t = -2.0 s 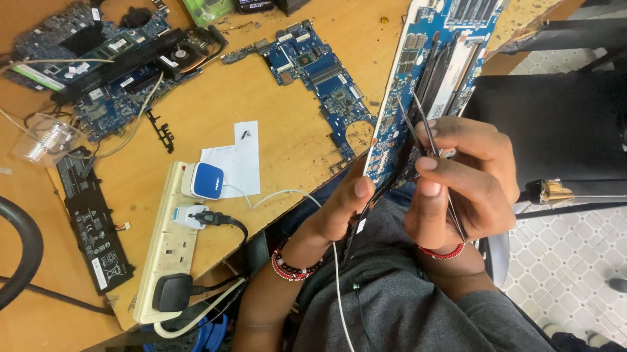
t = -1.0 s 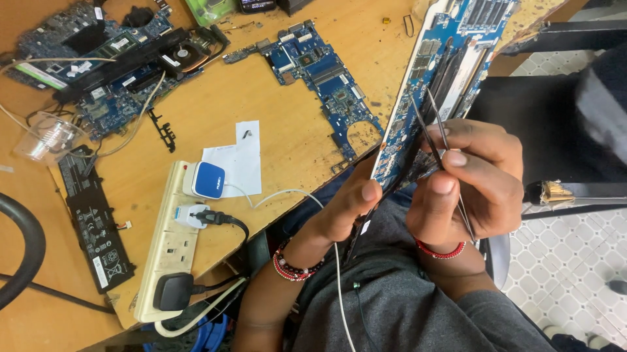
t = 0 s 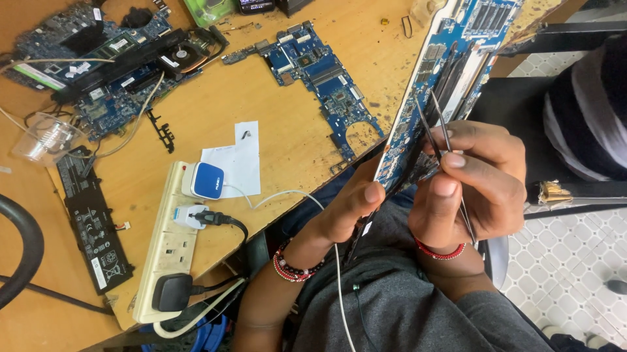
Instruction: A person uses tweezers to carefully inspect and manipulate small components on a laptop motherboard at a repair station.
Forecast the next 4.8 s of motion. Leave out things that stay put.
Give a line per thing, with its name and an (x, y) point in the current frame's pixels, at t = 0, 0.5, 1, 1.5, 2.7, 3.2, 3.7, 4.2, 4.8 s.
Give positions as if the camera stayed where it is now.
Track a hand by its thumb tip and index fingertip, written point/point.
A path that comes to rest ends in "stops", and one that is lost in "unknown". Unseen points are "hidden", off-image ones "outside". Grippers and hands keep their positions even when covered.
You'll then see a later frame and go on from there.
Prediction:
left hand: (384, 190)/(414, 144) (384, 187)/(427, 142) (386, 188)/(422, 142) (382, 185)/(426, 143) (385, 188)/(429, 143) (385, 188)/(427, 142) (385, 187)/(429, 145) (383, 185)/(426, 142) (385, 185)/(418, 153)

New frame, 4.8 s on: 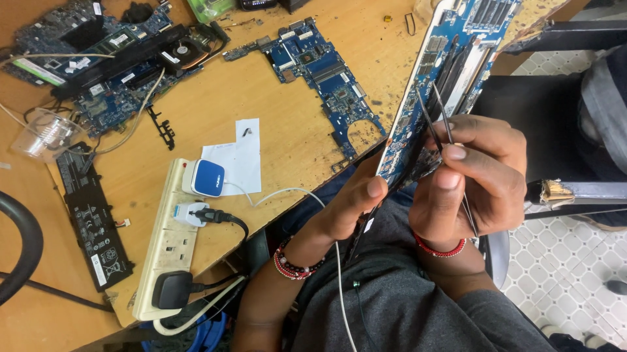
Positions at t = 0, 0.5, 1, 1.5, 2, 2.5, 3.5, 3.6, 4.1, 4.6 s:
left hand: (388, 184)/(421, 152) (388, 185)/(436, 145) (390, 184)/(432, 144) stops

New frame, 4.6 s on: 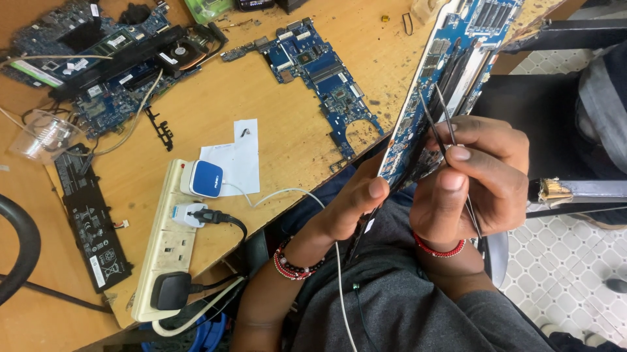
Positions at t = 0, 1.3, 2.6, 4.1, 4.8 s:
blue laptop motherboard with heat pipe: (451, 86) (445, 85) (448, 85) (471, 97) (481, 120)
metal tweezers: (455, 162) (447, 159) (452, 159) (491, 188) (519, 223)
left hand: (385, 183)/(430, 140) (383, 181)/(430, 138) (385, 182)/(426, 136) (408, 206)/(456, 153) (397, 236)/(457, 178)
right hand: (460, 172)/(455, 156) (447, 165)/(451, 154) (448, 159)/(456, 151) (482, 183)/(488, 172) (488, 219)/(521, 204)

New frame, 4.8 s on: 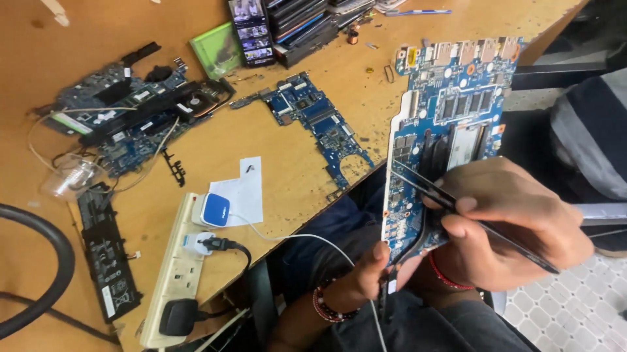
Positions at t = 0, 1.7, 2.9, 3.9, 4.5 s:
blue laptop motherboard with heat pipe: (448, 145) (399, 155) (403, 182) (402, 178) (415, 174)
metal tweezers: (472, 217) (443, 228) (441, 229) (422, 214) (441, 221)
left hand: (386, 246)/(437, 195) (360, 221)/(409, 190) (377, 215)/(430, 211) (362, 205)/(409, 192) (418, 228)/(429, 204)
right hand: (449, 216)/(472, 202) (433, 233)/(438, 219) (433, 235)/(434, 219) (421, 237)/(423, 219) (436, 234)/(439, 216)

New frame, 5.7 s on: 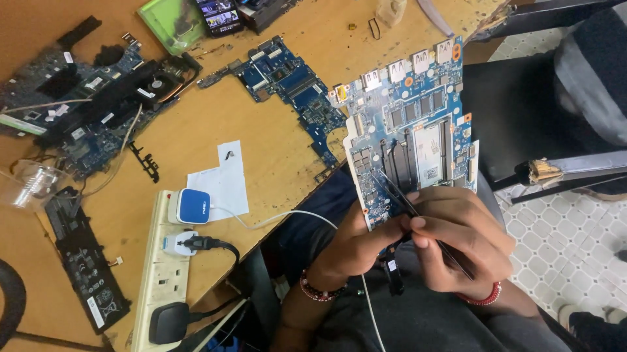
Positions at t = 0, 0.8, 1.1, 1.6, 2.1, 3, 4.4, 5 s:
blue laptop motherboard with heat pipe: (411, 147) (405, 143) (403, 142) (405, 144) (404, 142) (425, 149) stops
metal tweezers: (424, 226) (427, 225) (432, 229) (432, 231) (434, 234) (447, 239) (446, 234) (445, 234)
left hand: (408, 219)/(418, 197) (407, 216)/(417, 186) (410, 214)/(421, 205) (408, 216)/(419, 193) (409, 215)/(417, 188) (417, 221)/(428, 231) (410, 212)/(426, 199) (410, 211)/(428, 183)
right hand: (418, 233)/(414, 223) (423, 232)/(418, 223) (435, 237)/(428, 226) (436, 241)/(428, 230) (436, 240)/(427, 230) (418, 222)/(427, 216) (418, 216)/(428, 212) (419, 215)/(428, 212)

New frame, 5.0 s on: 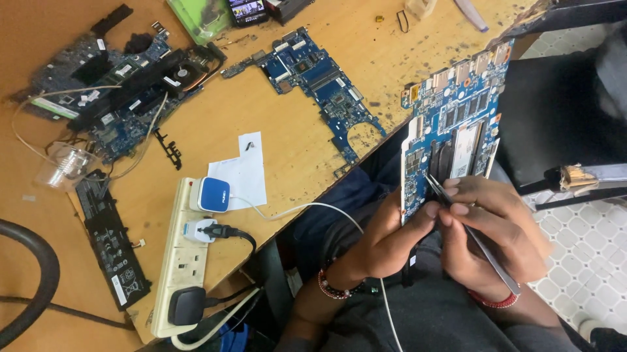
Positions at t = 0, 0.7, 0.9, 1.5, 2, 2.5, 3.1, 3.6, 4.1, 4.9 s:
metal tweezers: (472, 235) (485, 230) (479, 231) (472, 228) (472, 229) (470, 227) (471, 232) (472, 233) (471, 233) (486, 221)
right hand: (445, 214)/(455, 211) (461, 210)/(476, 214) (460, 217)/(466, 212) (453, 221)/(474, 220) (450, 218)/(471, 219) (448, 217)/(467, 217) (448, 219)/(465, 222) (450, 220)/(464, 223) (453, 221)/(466, 224) (465, 217)/(479, 217)

